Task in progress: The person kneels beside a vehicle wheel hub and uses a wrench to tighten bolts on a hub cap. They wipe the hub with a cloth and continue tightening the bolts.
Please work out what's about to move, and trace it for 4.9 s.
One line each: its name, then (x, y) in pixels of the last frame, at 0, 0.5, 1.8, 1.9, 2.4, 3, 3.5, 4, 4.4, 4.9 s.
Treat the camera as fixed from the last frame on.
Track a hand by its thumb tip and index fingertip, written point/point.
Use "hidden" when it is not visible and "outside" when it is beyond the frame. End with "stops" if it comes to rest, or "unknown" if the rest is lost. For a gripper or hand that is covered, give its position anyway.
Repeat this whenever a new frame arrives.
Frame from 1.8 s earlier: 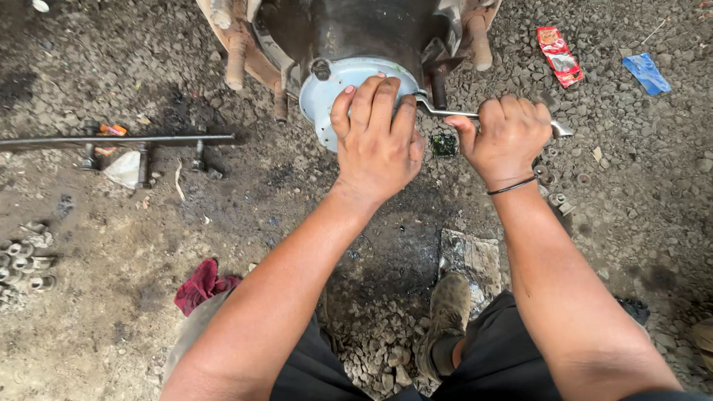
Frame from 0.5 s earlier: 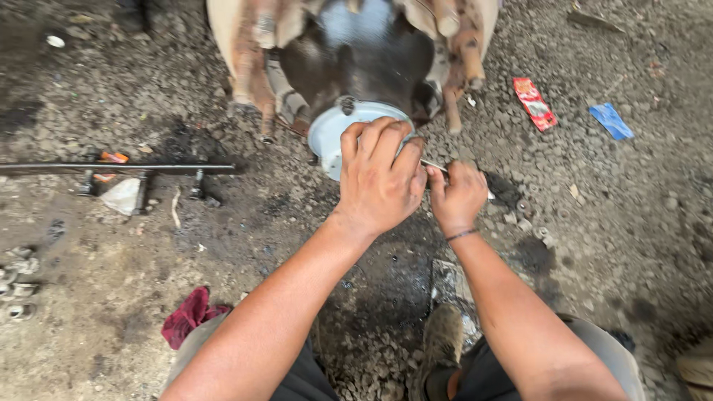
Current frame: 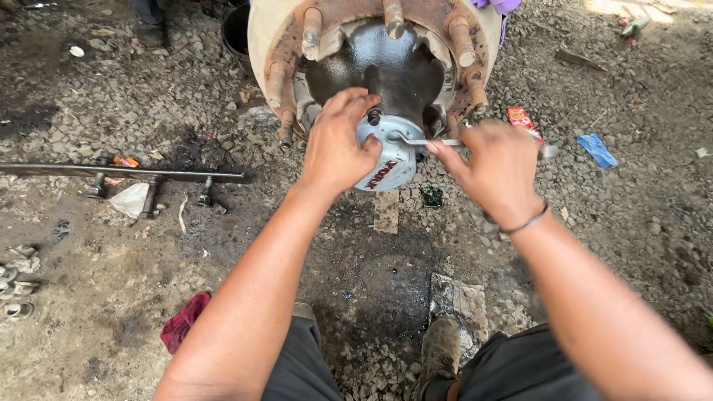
silver offset ring wrench: (468, 144) (416, 66) (415, 76) (420, 123) (391, 56) (456, 128) (417, 67) (414, 63) (452, 107) (455, 106)
left hand: (369, 140)/(375, 99) (372, 133)/(366, 101) (370, 130)/(367, 101) (367, 131)/(368, 101) (372, 129)/(370, 103) (377, 127)/(369, 100) (380, 130)/(369, 101) (375, 128)/(365, 101) stops
right hand: (430, 153)/(468, 154) (392, 93)/(409, 85) (434, 79)/(426, 79) (434, 93)/(440, 81) outside (558, 92)/(533, 114) outside outside/(452, 8) (565, 50)/(530, 85) (454, 124)/(486, 106)

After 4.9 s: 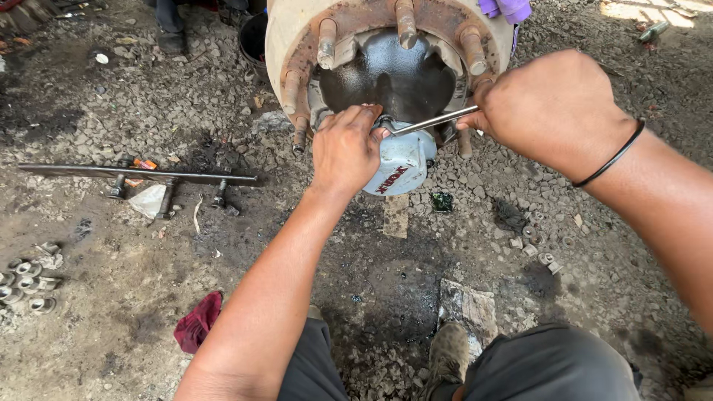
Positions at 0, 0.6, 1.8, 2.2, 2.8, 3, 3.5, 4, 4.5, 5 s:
silver offset ring wrench: (466, 113) (456, 149) (460, 123) (467, 126) (464, 134) (463, 137) (458, 138) (458, 148) hidden hidden
purple and teal cloth: (506, 8) (506, 8) (506, 8) (506, 8) (506, 8) (506, 8) (506, 8) (506, 8) outside (203, 102)
left hand: (381, 132)/(377, 109) (382, 133)/(374, 109) (388, 130)/(376, 105) (382, 130)/(373, 106) (382, 128)/(373, 105) (384, 126)/(376, 101) (340, 143)/(343, 140) (325, 148)/(320, 147) (348, 83)/(327, 57) (173, 75)/(169, 66)
right hand: (464, 130)/(497, 113) (451, 162)/(483, 163) (453, 138)/(488, 134) (538, 41)/(571, 53) (520, 60)/(548, 71) (485, 98)/(505, 110) (443, 155)/(470, 157) (443, 149)/(467, 157) outside outside

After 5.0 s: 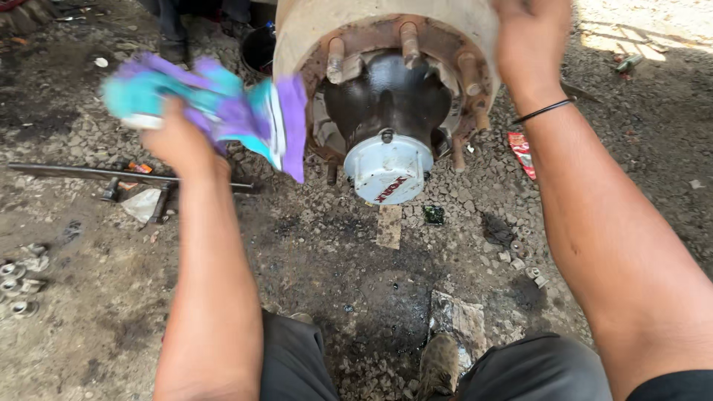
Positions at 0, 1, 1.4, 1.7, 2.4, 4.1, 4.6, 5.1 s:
silver offset ring wrench: hidden (525, 79) (485, 142) (448, 201) (530, 45) (528, 16) (510, 9) (497, 4)
purple and teal cloth: (212, 109) (292, 146) (290, 101) (261, 71) (288, 143) (428, 51) (443, 11) (449, 56)
wheel hub with studs and pale blue cap: (388, 91) (388, 95) (395, 98) (403, 103) (387, 99) stops
left hand: (183, 82)/(179, 73) (295, 128)/(300, 131) (295, 96)/(286, 82) (269, 63)/(256, 52) (299, 125)/(300, 123) (393, 96)/(391, 70) (342, 76)/(343, 62) (369, 119)/(365, 113)
right hand: outside (508, 84)/(510, 92) (471, 132)/(471, 124) (445, 192)/(435, 189) (528, 27)/(522, 43) (475, 38)/(479, 44) outside (476, 36)/outside

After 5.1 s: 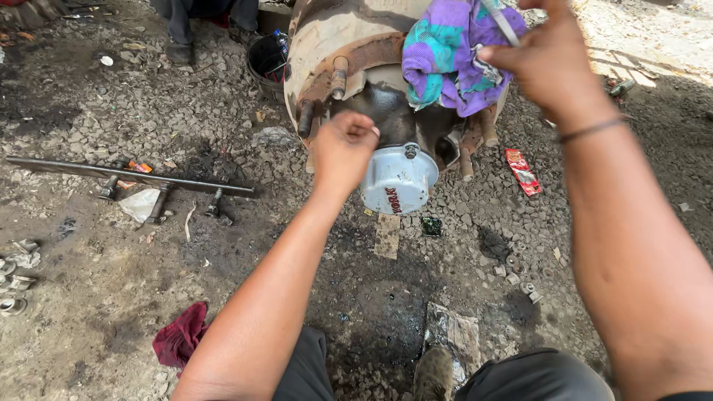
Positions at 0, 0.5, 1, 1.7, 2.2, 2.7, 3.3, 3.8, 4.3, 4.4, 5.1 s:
silver offset ring wrench: (504, 27) (471, 173) (477, 165) (479, 145) (478, 150) (475, 164) (437, 190) (478, 142) (435, 193) (435, 190) (457, 140)
left hand: (375, 130)/(371, 124) (400, 173)/(396, 132) (403, 160)/(394, 136) stops
right hand: (483, 56)/(512, 15) (449, 177)/(461, 177) (448, 169)/(467, 169) (442, 163)/(472, 159) (449, 163)/(488, 158) (452, 174)/(490, 174) (429, 179)/(451, 193) (453, 158)/(476, 155) (428, 186)/(444, 192) (428, 185)/(440, 199) (445, 150)/(474, 142)

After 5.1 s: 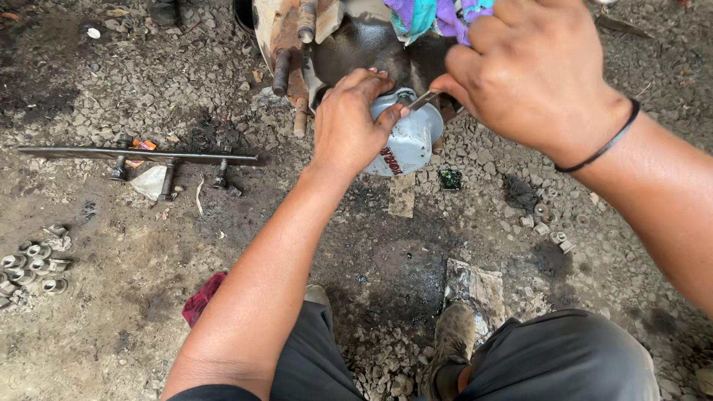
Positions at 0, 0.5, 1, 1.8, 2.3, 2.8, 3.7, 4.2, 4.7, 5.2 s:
silver offset ring wrench: (462, 78) (493, 111) (488, 115) (461, 138) (511, 74) (469, 62) (490, 127) (498, 56) (484, 128) (515, 102)
right hand: (448, 93)/(483, 78) (466, 106)/(492, 117) (456, 126)/(495, 123) (451, 135)/(476, 156) (504, 96)/(560, 69) (468, 68)/(504, 17) (482, 135)/(525, 142) (480, 76)/(523, 26) (521, 109)/(516, 130) (512, 124)/(571, 112)

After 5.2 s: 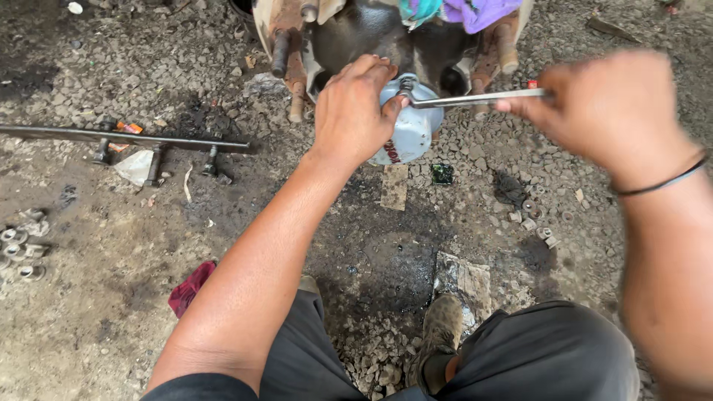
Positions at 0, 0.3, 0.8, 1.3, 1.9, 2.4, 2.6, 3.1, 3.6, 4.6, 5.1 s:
silver offset ring wrench: (513, 95) (475, 44) (509, 99) (489, 120) (505, 79) (452, 130) (469, 129) (507, 75) (448, 127) (505, 87) (505, 90)
right hand: (509, 116)/(566, 106) (478, 48)/(509, 17) (487, 110)/(537, 114) (474, 128)/(516, 140) (480, 92)/(535, 75) (444, 130)/(465, 148) (462, 134)/(488, 147) (491, 92)/(535, 70) (440, 133)/(459, 149) (486, 100)/(532, 84) (493, 105)/(540, 97)

